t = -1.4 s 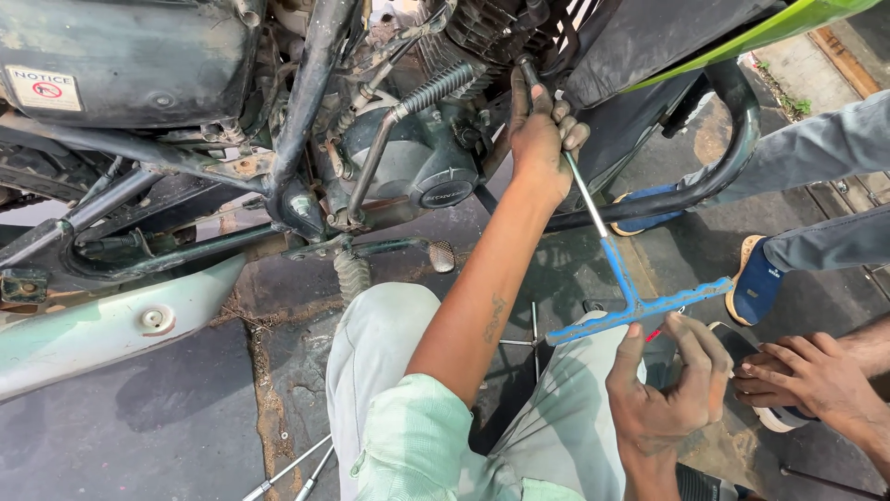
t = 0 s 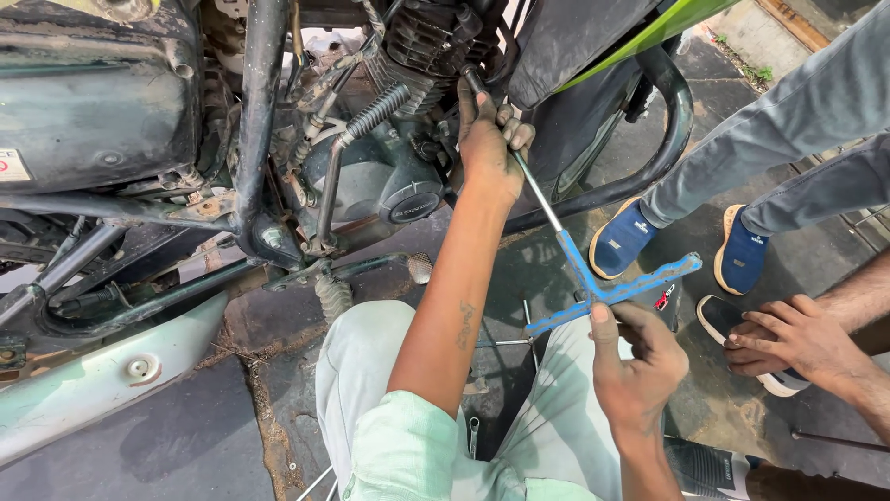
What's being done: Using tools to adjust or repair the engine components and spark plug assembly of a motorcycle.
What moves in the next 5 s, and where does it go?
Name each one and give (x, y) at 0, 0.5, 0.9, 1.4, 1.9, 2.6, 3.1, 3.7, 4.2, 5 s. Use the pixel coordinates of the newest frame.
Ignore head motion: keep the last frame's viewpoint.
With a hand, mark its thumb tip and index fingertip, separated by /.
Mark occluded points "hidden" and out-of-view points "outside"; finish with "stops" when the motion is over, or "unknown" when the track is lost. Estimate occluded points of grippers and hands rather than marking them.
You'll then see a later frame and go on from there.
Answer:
right hand: (598, 312)/(608, 310) (587, 307)/(615, 303) (607, 309)/(601, 316) (595, 306)/(601, 312) (598, 311)/(640, 292) (597, 310)/(639, 289) (606, 310)/(634, 297) (599, 297)/(624, 279) (598, 307)/(621, 300) (603, 306)/(624, 299)

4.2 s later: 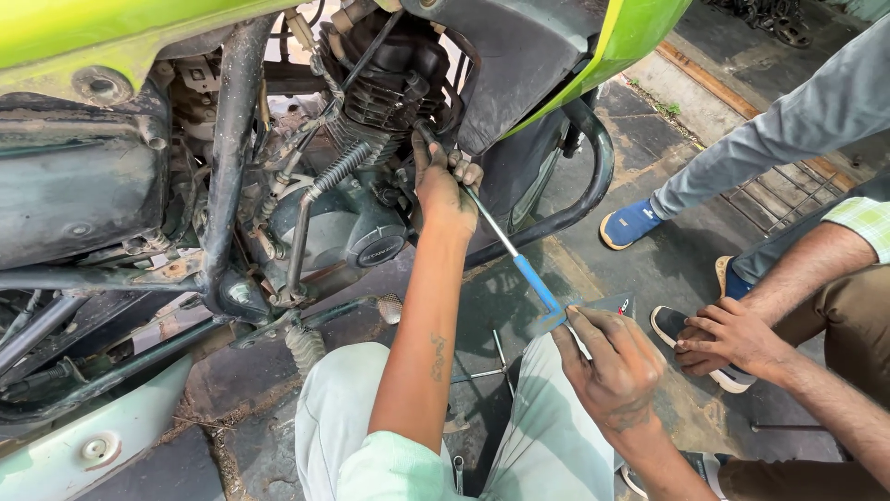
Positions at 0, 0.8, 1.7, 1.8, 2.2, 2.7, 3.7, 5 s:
T-handle socket wrench with blue grip: (517, 256) (516, 261) (516, 252) (517, 254) (519, 252) (520, 255) (514, 251) (538, 259)
left hand: (436, 146)/(416, 127) (435, 149)/(416, 131) (435, 141)/(415, 122) (435, 141)/(416, 121) (437, 140)/(416, 121) (439, 141)/(418, 121) (428, 140)/(410, 123) (463, 156)/(447, 137)
right hand: (553, 321)/(572, 312) (558, 320)/(575, 312) (557, 315)/(566, 321) (567, 314)/(566, 324) (557, 315)/(574, 313) (556, 318)/(581, 303) (564, 312)/(587, 301) (569, 293)/(552, 292)

